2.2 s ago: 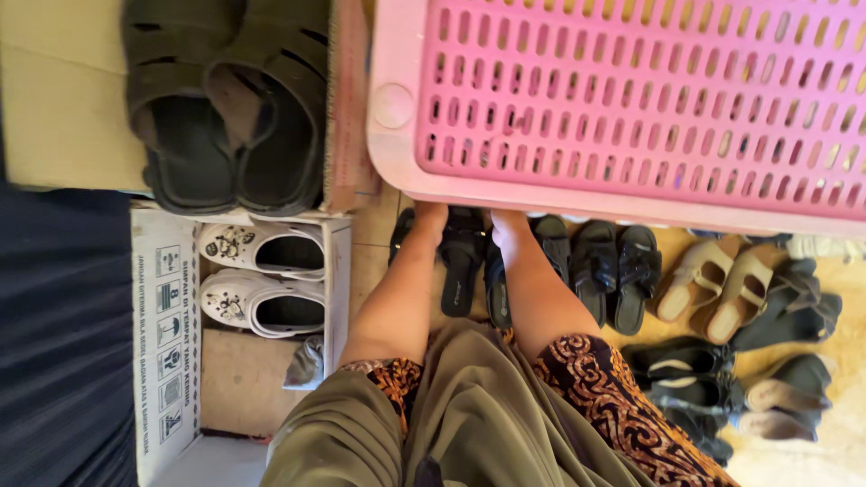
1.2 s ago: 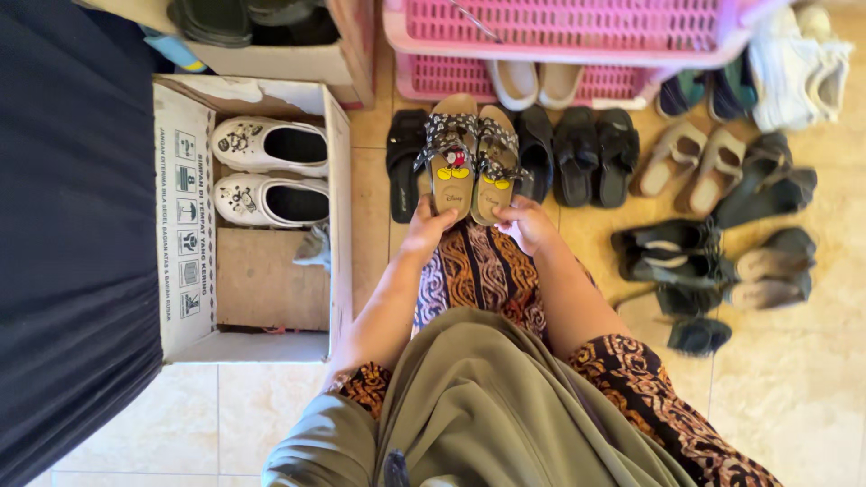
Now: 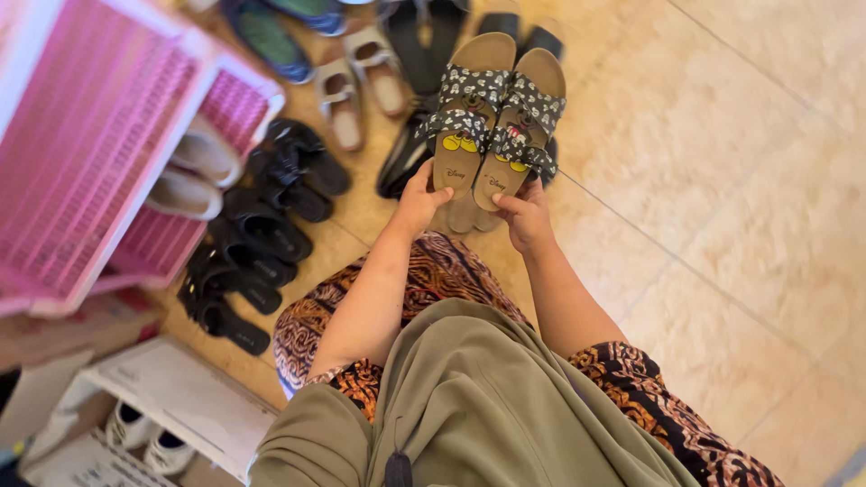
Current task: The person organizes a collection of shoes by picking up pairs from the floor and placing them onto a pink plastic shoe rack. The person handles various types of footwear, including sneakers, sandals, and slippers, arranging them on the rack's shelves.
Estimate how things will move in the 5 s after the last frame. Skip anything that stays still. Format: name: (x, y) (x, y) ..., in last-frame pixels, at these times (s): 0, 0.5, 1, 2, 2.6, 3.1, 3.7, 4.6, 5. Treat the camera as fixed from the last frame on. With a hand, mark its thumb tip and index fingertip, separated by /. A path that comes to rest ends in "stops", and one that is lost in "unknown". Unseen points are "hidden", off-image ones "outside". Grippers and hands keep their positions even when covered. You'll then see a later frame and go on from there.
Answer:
Mickey Mouse sandal (left): (470, 115) (554, 129) (554, 154) (529, 211) stops
Mickey Mouse sandal (right): (522, 129) (598, 154) (591, 174) (566, 220) stops
beige slide (left): (179, 193) (179, 193) (179, 193) (179, 193) (179, 193) (234, 229) (251, 196) (531, 85) (567, 80)
beige slide (right): (206, 152) (206, 152) (206, 152) (206, 152) (206, 152) (253, 205) (292, 173) (580, 121) (606, 121)
left hand: (451, 190)/(448, 158) (508, 188)/(515, 160) (519, 195)/(517, 168) (328, 204)/(325, 192) (233, 222)/(219, 216) (228, 229)/(223, 232) (289, 242)/(278, 233) (510, 137)/(508, 113) (543, 114)/(539, 89)
right hand: (496, 197)/(510, 167) (551, 200)/(571, 183) (558, 205)/(575, 204) (333, 202)/(335, 179) (263, 179)/(264, 163) (270, 196)/(272, 187) (332, 198)/(323, 186) (578, 158)/(581, 145) (605, 146)/(606, 138)

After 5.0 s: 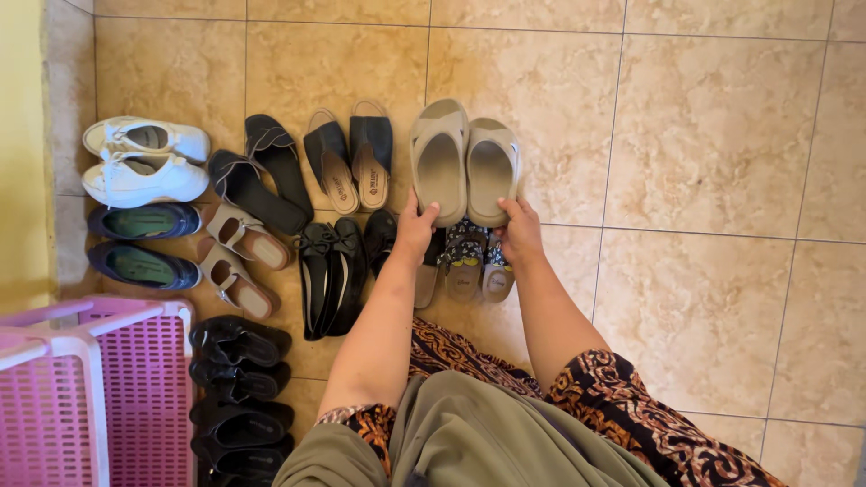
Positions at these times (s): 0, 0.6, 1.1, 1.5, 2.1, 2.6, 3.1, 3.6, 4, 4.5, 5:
beige slide (left): (438, 161) (421, 307) stops
beige slide (right): (492, 170) (444, 336) stops
pink plastic shoe rack: (88, 399) (88, 399) (88, 399) (88, 399) (95, 482) (133, 443) (149, 449) (181, 455) (183, 464) outside outside
left hand: (436, 203)/(420, 182) (442, 211)/(428, 193) (364, 333)/(358, 322) (337, 395)/(329, 387) outside (225, 478)/(228, 473) outside/(239, 479) outside (273, 445)/(257, 432) outside outside
right hand: (501, 199)/(499, 190) (469, 209)/(477, 193) (373, 335)/(365, 328) (346, 398)/(340, 392) (204, 376)/(213, 331) (237, 371)/(234, 342) (234, 355)/(228, 343) (247, 357)/(244, 344) (262, 434)/(261, 394) outside outside

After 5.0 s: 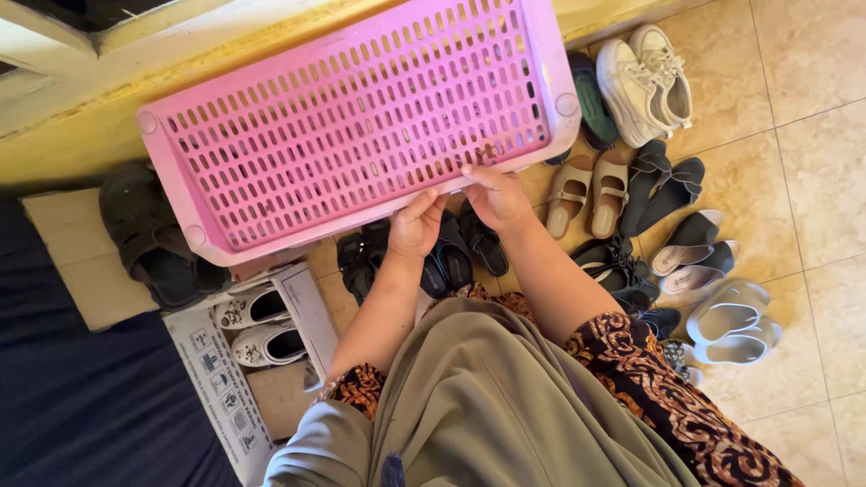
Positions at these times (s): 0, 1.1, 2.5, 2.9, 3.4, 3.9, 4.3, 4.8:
pink plastic shoe rack: (359, 124) (463, 126) stops
navy flat with green insole (left): (571, 95) (571, 95) (810, 79) outside (844, 187) (615, 180) (597, 107) (570, 116)
navy flat with green insole (right): (593, 103) (593, 103) (800, 109) outside outside (665, 179) (649, 106) (628, 90)
left hand: (433, 191)/(426, 167) (684, 193)/(684, 167) (760, 143)/(754, 133) (824, 197)/(812, 170) (752, 275)/(746, 253) (618, 253)/(601, 239) (609, 188)/(601, 184) (589, 186)/(580, 184)
right hand: (469, 169)/(467, 143) (684, 162)/(681, 153) (769, 125)/(782, 118) (832, 168)/(857, 157) (784, 238)/(825, 229) (638, 214)/(666, 217) (631, 159)/(652, 164) (604, 172)/(626, 168)

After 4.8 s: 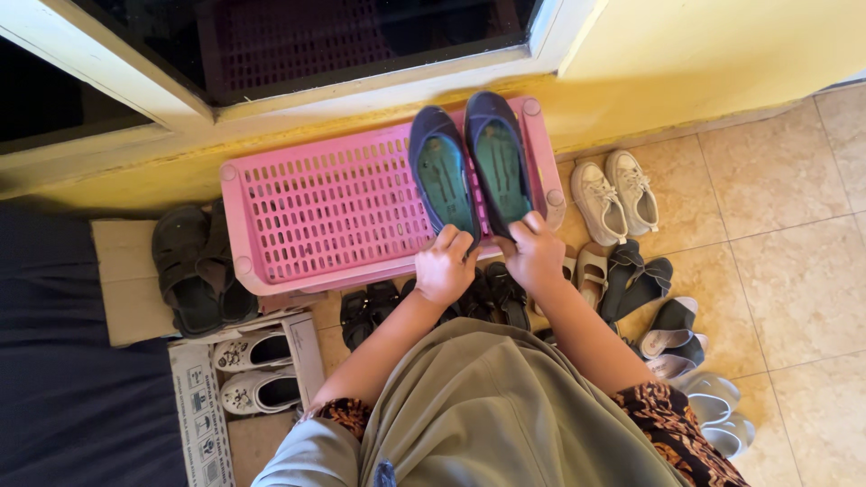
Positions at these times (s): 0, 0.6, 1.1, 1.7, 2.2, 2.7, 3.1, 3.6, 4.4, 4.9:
navy flat with green insole (left): (444, 179) (444, 174) (444, 169) (444, 168) (451, 168) (479, 181) stops
navy flat with green insole (right): (499, 165) (500, 158) (498, 160) (496, 153) (505, 152) (538, 172) stops
white sneaker (left): (598, 204) (598, 204) (598, 204) (598, 204) (598, 204) (598, 204) (598, 204) (598, 204) (569, 167) (570, 171)
white sneaker (right): (632, 193) (632, 193) (632, 193) (632, 193) (632, 193) (632, 193) (632, 193) (632, 193) (643, 149) (643, 150)
left hand: (479, 251)/(469, 247) (475, 247)/(466, 247) (477, 244)/(467, 240) (474, 246)/(474, 237) (485, 248)/(482, 216) (542, 242)/(553, 214) (671, 248)/(699, 218) (696, 211)/(719, 175) (613, 211)/(622, 184) (621, 200)/(618, 184)
right hand: (492, 239)/(510, 236) (497, 236)/(512, 234) (495, 239)/(505, 223) (503, 233)/(507, 229) (503, 230)/(508, 224) (549, 225)/(557, 204) (674, 226)/(684, 210) (698, 199)/(707, 191) (637, 191)/(655, 174) (644, 183)/(646, 172)

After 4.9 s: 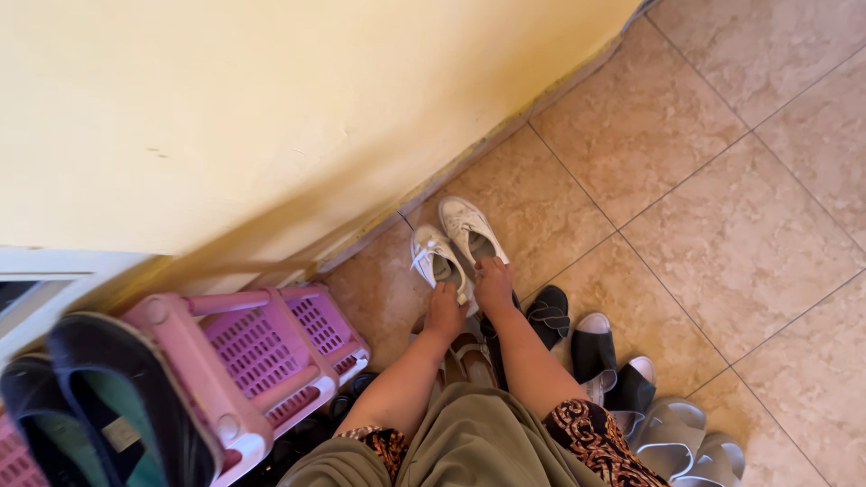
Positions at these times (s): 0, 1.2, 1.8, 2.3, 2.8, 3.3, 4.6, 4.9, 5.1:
white sneaker (left): (438, 265) (411, 431) outside outside outside (232, 435) (267, 390) (118, 293) (118, 293)
white sneaker (right): (474, 235) (468, 436) outside outside outside (234, 475) (279, 411) (57, 451) (57, 451)
left hand: (468, 304)/(458, 291) outside outside outside outside outside outside outside outside
right hand: (481, 276)/(476, 267) outside outside outside outside outside outside outside outside

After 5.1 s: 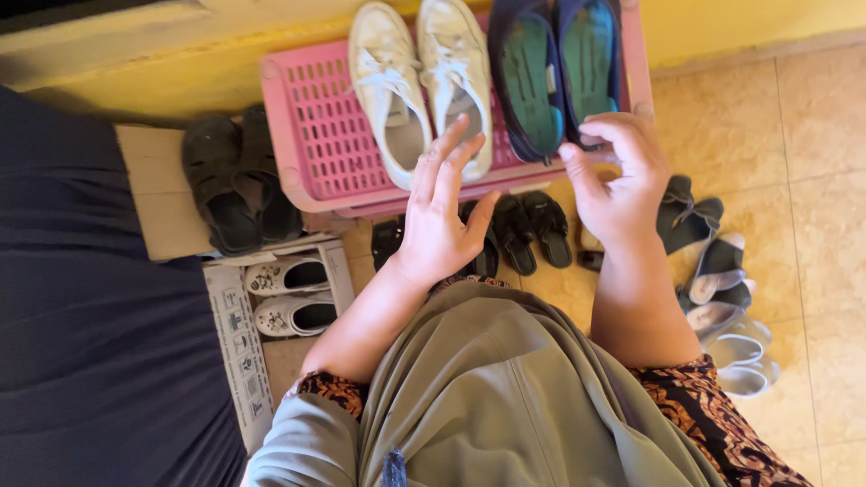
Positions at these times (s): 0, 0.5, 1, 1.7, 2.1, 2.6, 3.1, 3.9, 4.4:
black flat with bow (left): hidden hidden (636, 161) (636, 161) (636, 161) (653, 160) (651, 164) (686, 167) (616, 202)
black flat with bow (right): hidden hidden (661, 197) (661, 197) (661, 197) (683, 191) (675, 183) (726, 161) (636, 188)
left hand: (492, 195)/(477, 138) (542, 169)/(545, 120) (639, 167)/(659, 121) (666, 183)/(689, 161) (650, 182)/(669, 152) (618, 167)/(620, 162) (630, 189)/(626, 189) (698, 222)/(682, 183) (676, 273)/(645, 229)
right hand: (566, 143)/(585, 128) (578, 131)/(589, 124) (639, 143)/(642, 137) (653, 194)/(659, 188) (634, 188)/(648, 175) (630, 186)/(645, 172) (633, 190)/(634, 190) (709, 181)/(725, 156) (664, 230)/(671, 198)

